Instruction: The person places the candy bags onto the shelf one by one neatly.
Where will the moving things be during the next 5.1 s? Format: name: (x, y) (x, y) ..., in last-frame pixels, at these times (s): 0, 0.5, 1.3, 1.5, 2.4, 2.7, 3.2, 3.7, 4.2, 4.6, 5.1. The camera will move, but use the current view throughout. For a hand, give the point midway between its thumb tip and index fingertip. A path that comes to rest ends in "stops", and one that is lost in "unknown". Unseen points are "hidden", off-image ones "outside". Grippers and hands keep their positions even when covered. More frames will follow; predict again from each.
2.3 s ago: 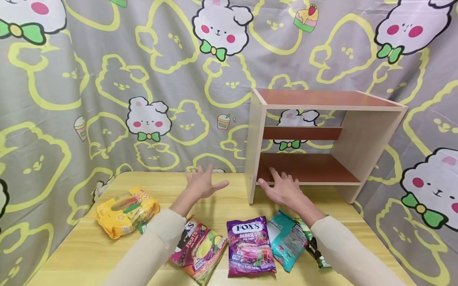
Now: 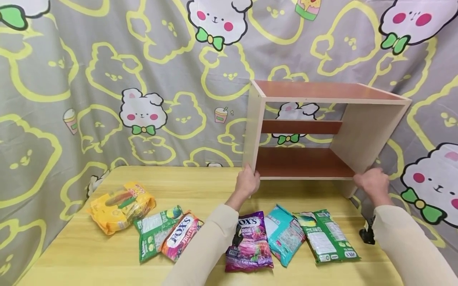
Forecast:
small wooden shelf: (310, 133) (310, 133) (310, 133) (310, 133) (310, 133) (310, 133) (309, 133) (298, 133) (280, 133) (267, 133) (251, 132)
left hand: (255, 171) (253, 170) (254, 172) (254, 172) (253, 171) (253, 172) (253, 175) (242, 175) (226, 174) (211, 175) (195, 174)

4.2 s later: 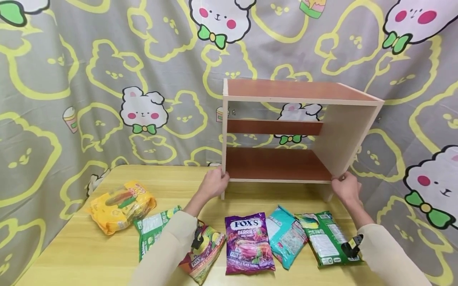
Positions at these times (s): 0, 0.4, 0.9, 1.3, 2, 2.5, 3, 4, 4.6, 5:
small wooden shelf: (283, 133) (269, 133) (254, 132) (243, 132) stops
left hand: (227, 175) (213, 176) (196, 175) (186, 173) (185, 173) (183, 176) (182, 176) (183, 168) stops
right hand: (338, 180) (325, 179) (307, 176) (297, 174) stops

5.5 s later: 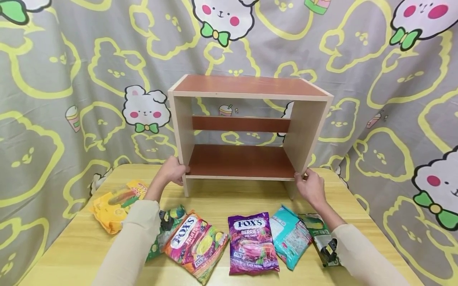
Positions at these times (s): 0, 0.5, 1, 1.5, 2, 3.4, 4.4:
green Fox's candy bag: (321, 238) (321, 238) (321, 238) (321, 238) (321, 238) (332, 238) (328, 232)
right hand: (300, 173) (300, 177) (302, 178) (315, 186) (328, 201) (335, 226) (334, 222)

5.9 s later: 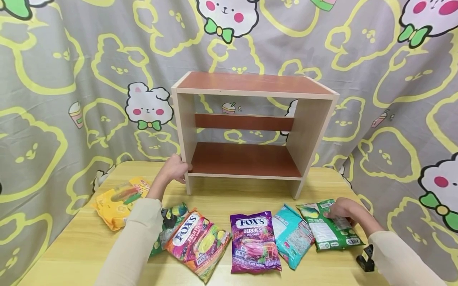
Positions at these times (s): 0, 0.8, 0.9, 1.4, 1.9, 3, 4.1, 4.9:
green Fox's candy bag: (329, 226) (331, 226) (331, 226) (332, 226) (329, 222) (324, 220) (337, 202) (337, 197)
right hand: (334, 216) (333, 218) (333, 218) (334, 217) (333, 212) (326, 209) (341, 189) (340, 195)

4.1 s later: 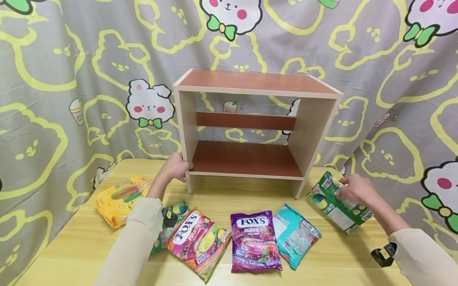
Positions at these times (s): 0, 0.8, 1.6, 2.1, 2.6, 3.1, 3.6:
green Fox's candy bag: (339, 203) (339, 198) (333, 212) (329, 215) stops
right hand: (343, 189) (342, 196) (328, 208) unknown

